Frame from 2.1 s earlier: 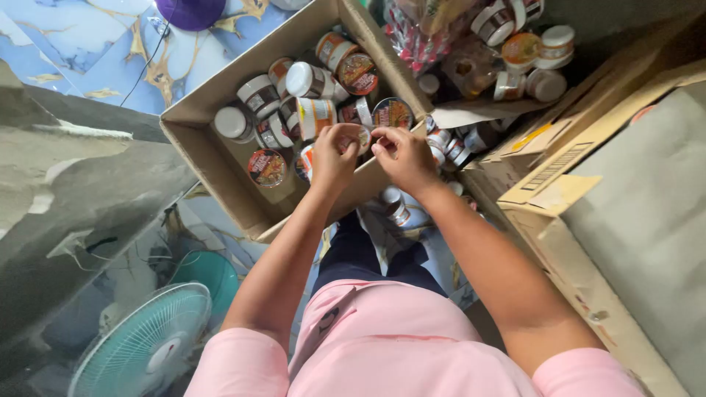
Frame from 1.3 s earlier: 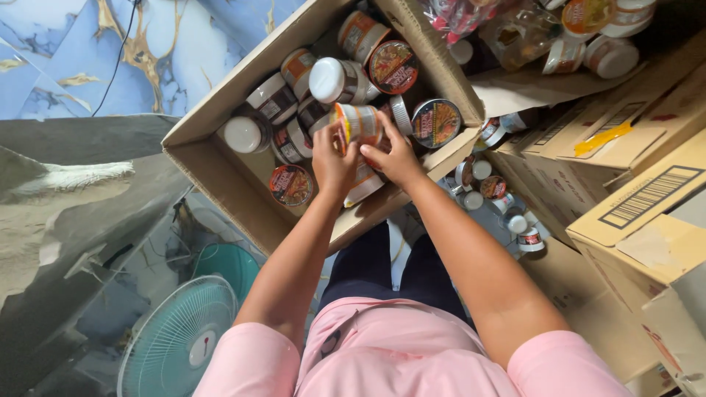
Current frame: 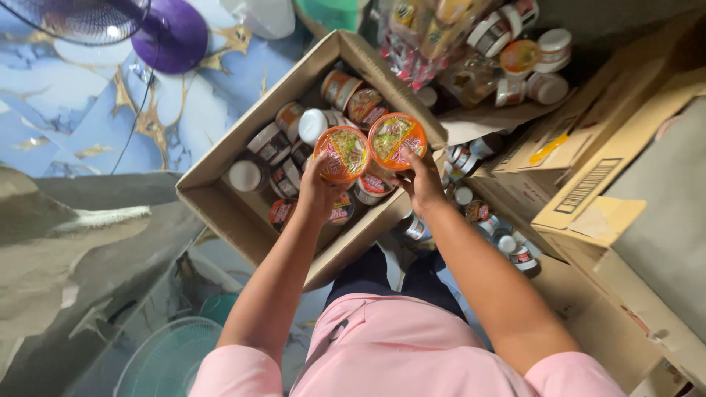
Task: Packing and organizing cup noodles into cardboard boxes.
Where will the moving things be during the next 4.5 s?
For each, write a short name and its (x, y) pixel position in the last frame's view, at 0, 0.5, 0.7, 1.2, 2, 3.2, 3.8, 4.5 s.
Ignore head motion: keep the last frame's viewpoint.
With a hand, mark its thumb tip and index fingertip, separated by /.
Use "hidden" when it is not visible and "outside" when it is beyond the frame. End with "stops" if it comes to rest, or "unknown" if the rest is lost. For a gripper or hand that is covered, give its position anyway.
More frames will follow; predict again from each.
orange-lidded noodle cup: (397, 141) (548, 131) (699, 177) outside outside outside hidden hidden
orange-lidded noodle cup: (341, 153) (439, 114) (578, 131) outside outside outside outside hidden
left hand: (324, 156)/(327, 147) (405, 99)/(424, 83) (521, 101)/(541, 81) outside outside/(679, 109) outside (512, 133)/(528, 93) (363, 167)/(351, 142)
right hand: (408, 149)/(406, 140) (542, 155)/(552, 124) (667, 199)/(688, 169) outside outside outside (529, 131)/(533, 106) (363, 166)/(357, 151)

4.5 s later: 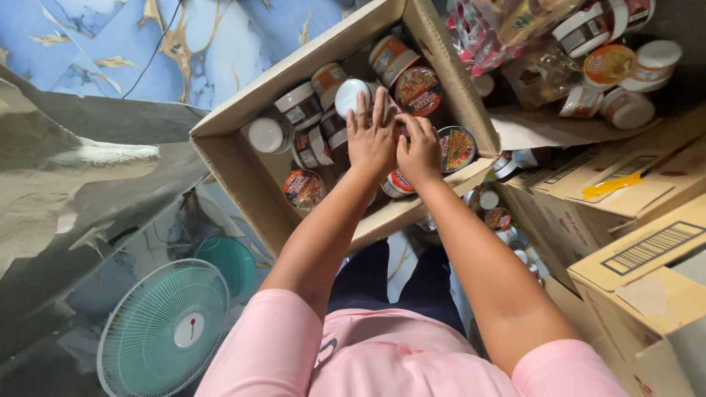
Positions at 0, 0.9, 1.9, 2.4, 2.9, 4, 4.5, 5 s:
noodle cup with red and black lid: (354, 99) (326, 111) (330, 119) (330, 117) (342, 117) outside (678, 300) (634, 301)
light blue noodle cup: hidden (372, 102) (370, 89) (378, 91) (397, 107) outside outside outside
left hand: (400, 138)/(392, 104) (348, 126)/(316, 106) (338, 131)/(309, 110) (337, 124)/(306, 105) (334, 121)/(316, 104) outside (698, 307)/(701, 269) (667, 301)/(683, 282)
right hand: (402, 136)/(399, 117) (370, 122)/(385, 98) (344, 102)/(377, 87) (363, 118)/(392, 63) (373, 130)/(428, 79) outside (703, 390)/outside outside

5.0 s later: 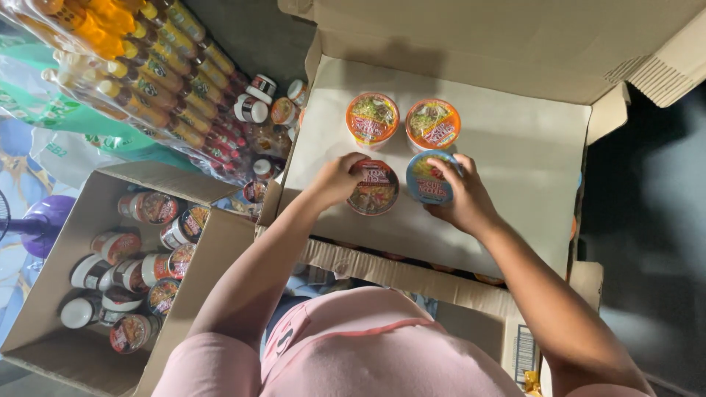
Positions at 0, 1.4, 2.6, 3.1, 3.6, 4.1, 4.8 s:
orange-lidded noodle cup: (432, 125) (455, 103) (508, 92) (506, 87) stops
orange-lidded noodle cup: (372, 119) (410, 94) (459, 75) (456, 65) stops
noodle cup with red and black lid: (372, 186) (373, 195) (373, 195) (376, 190) (382, 164) (395, 152) (401, 146)
light blue noodle cup: (434, 178) (433, 185) (433, 185) (435, 179) (441, 169) (447, 162) (456, 156)
left hand: (365, 172)/(367, 159) (418, 131)/(401, 104) (445, 113)/(448, 70) (398, 199)/(402, 150) (393, 195)/(388, 134) (402, 182)/(388, 133) (412, 170)/(415, 129)
right hand: (428, 209)/(432, 159) (433, 127)/(462, 89) (474, 113)/(517, 78) (438, 200)/(450, 147) (428, 199)/(446, 147) (429, 186)/(449, 147) (434, 174)/(459, 140)

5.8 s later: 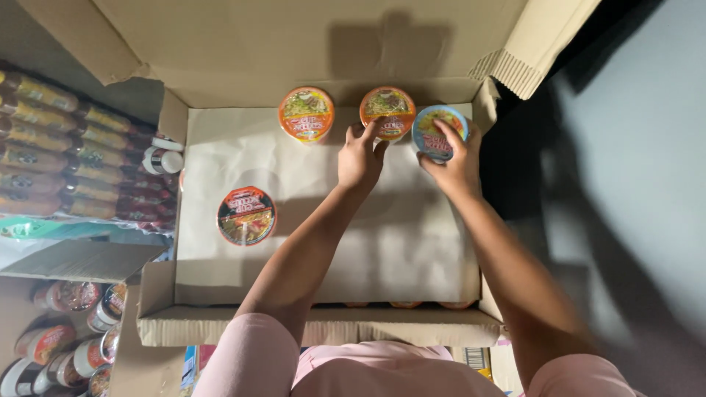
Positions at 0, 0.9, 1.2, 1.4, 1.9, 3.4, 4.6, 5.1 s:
orange-lidded noodle cup: (387, 114) (412, 111) (410, 113) (410, 113) (410, 113) (410, 113) (420, 101) (416, 103)
orange-lidded noodle cup: (307, 115) (307, 115) (307, 115) (307, 115) (307, 119) (357, 113) (363, 105) (363, 104)
noodle cup with red and black lid: (246, 215) (246, 215) (246, 215) (246, 215) (259, 192) (305, 117) (312, 106) (312, 105)
light blue noodle cup: (440, 131) (466, 115) stops
left hand: (386, 143)/(381, 116) (399, 139)/(411, 120) (357, 141)/(362, 130) (303, 181)/(290, 146) (293, 217)/(253, 167) (328, 143)/(300, 125) (333, 131)/(316, 101) (328, 130)/(319, 103)
right hand: (421, 157)/(439, 121) (445, 141)/(445, 117) (391, 154)/(393, 124) (339, 167)/(332, 137) (311, 148)/(307, 115) (362, 138)/(355, 112) (392, 132)/(386, 99) (376, 123)/(352, 111)

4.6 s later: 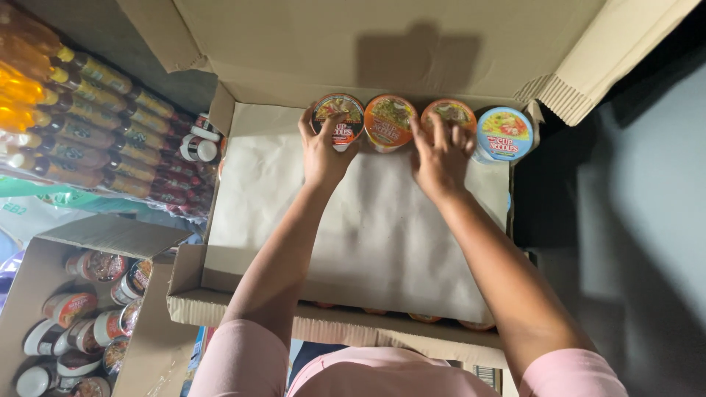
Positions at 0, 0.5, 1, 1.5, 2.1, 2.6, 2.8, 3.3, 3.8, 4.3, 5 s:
orange-lidded noodle cup: (448, 122) (439, 226) stops
orange-lidded noodle cup: (389, 121) (389, 121) (384, 117) (383, 226) stops
noodle cup with red and black lid: (338, 120) (338, 119) (332, 113) (331, 226) stops
orange and white noodle cup: (108, 325) (108, 325) (108, 325) (108, 325) (108, 325) (108, 325) (108, 325) (177, 370) (178, 371) (157, 379) (126, 322)
noodle cup with red and black lid: (130, 318) (130, 318) (130, 318) (130, 318) (160, 343) (184, 364) (197, 361) (207, 360) (191, 362) (177, 361) (164, 344)
left hand: (355, 144)/(342, 114) (350, 143)/(345, 115) (347, 145)/(341, 115) (220, 202)/(209, 172) (87, 377)/(64, 365) (174, 393)/(156, 382) (188, 385)/(161, 377) (202, 369)/(181, 375) (190, 367)/(184, 376) (154, 379)/(152, 371) (129, 331)/(82, 297)
right hand: (416, 152)/(413, 118) (401, 140)/(377, 126) (374, 145)/(359, 124) (229, 198)/(210, 185) (90, 378)/(75, 376) (184, 382)/(165, 364) (204, 378)/(185, 349) (220, 377)/(196, 351) (205, 379)/(182, 352) (192, 377)/(163, 346) (189, 351)/(142, 309)

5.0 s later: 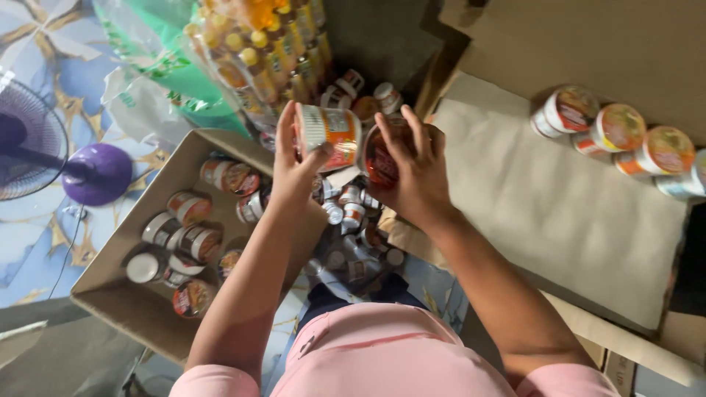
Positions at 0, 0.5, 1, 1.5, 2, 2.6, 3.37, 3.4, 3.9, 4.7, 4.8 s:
orange and white noodle cup: (328, 137) (483, 147) (494, 158) (494, 161) (533, 224) stops
noodle cup with red and black lid: (385, 156) (512, 180) (529, 179) (535, 177) (588, 249) stops
red-lidded noodle cup: (193, 298) (193, 298) (193, 298) (193, 298) (193, 298) (193, 298) (216, 330) (217, 330) (230, 319) (267, 224) (300, 207)
noodle cup with dark blue lid: (231, 264) (231, 264) (231, 264) (231, 264) (231, 264) (242, 283) (252, 300) (253, 301) (254, 291) (322, 222) (364, 214)
left hand: (326, 146)/(291, 103) (476, 179)/(464, 108) (477, 189)/(483, 126) (484, 195)/(483, 135) (417, 186)/(413, 141) (249, 265)/(231, 245) (244, 333)/(205, 318) (245, 333)/(206, 318) (253, 326)/(218, 306) (297, 244)/(261, 196) (327, 233)/(300, 174)
right hand: (373, 183)/(376, 117) (485, 201)/(512, 148) (497, 196)/(529, 151) (485, 200)/(522, 148) (419, 187)/(417, 136) (248, 263)/(217, 246) (263, 324)/(236, 295) (264, 323)/(236, 295) (264, 310)/(234, 281) (314, 252)/(303, 201) (346, 245)/(352, 191)

